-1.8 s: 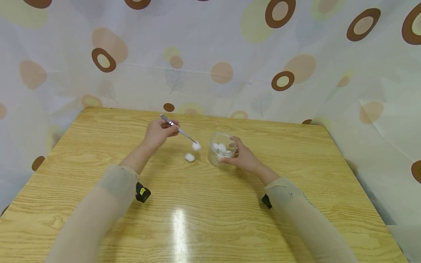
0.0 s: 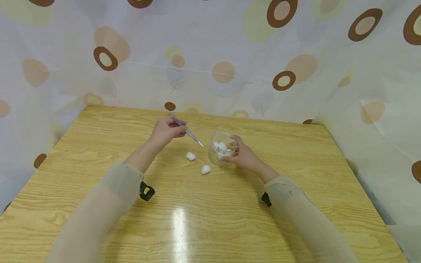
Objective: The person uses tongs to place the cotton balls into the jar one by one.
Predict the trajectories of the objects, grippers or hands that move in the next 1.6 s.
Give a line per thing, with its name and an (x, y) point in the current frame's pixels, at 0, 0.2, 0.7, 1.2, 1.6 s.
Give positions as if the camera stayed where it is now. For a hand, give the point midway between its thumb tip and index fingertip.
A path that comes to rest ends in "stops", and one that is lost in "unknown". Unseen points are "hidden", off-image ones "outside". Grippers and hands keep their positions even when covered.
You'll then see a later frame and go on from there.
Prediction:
metal tweezers: (186, 130) (180, 131) (179, 139) (180, 140) (177, 133)
left hand: (192, 125) (187, 127) (187, 135) (188, 137) (183, 129)

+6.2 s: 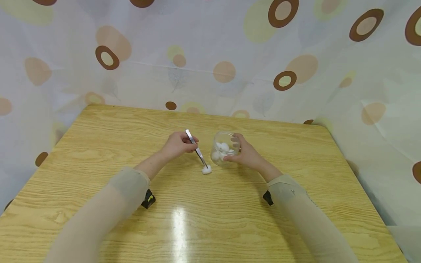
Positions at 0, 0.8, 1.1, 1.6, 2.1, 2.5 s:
metal tweezers: (197, 148) (198, 151) (193, 146) (186, 139) (183, 130) (182, 121)
white cotton ball: (207, 169) (207, 169) (205, 165) (201, 156) (200, 145) (202, 133)
left hand: (203, 144) (204, 146) (200, 142) (193, 135) (188, 126) (187, 117)

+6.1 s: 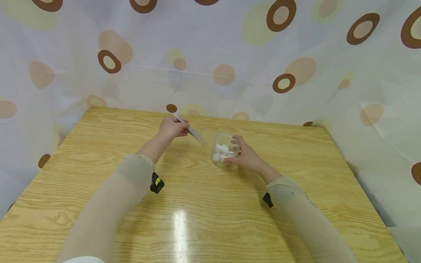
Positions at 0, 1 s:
metal tweezers: (189, 129) (188, 144)
left hand: (195, 124) (194, 137)

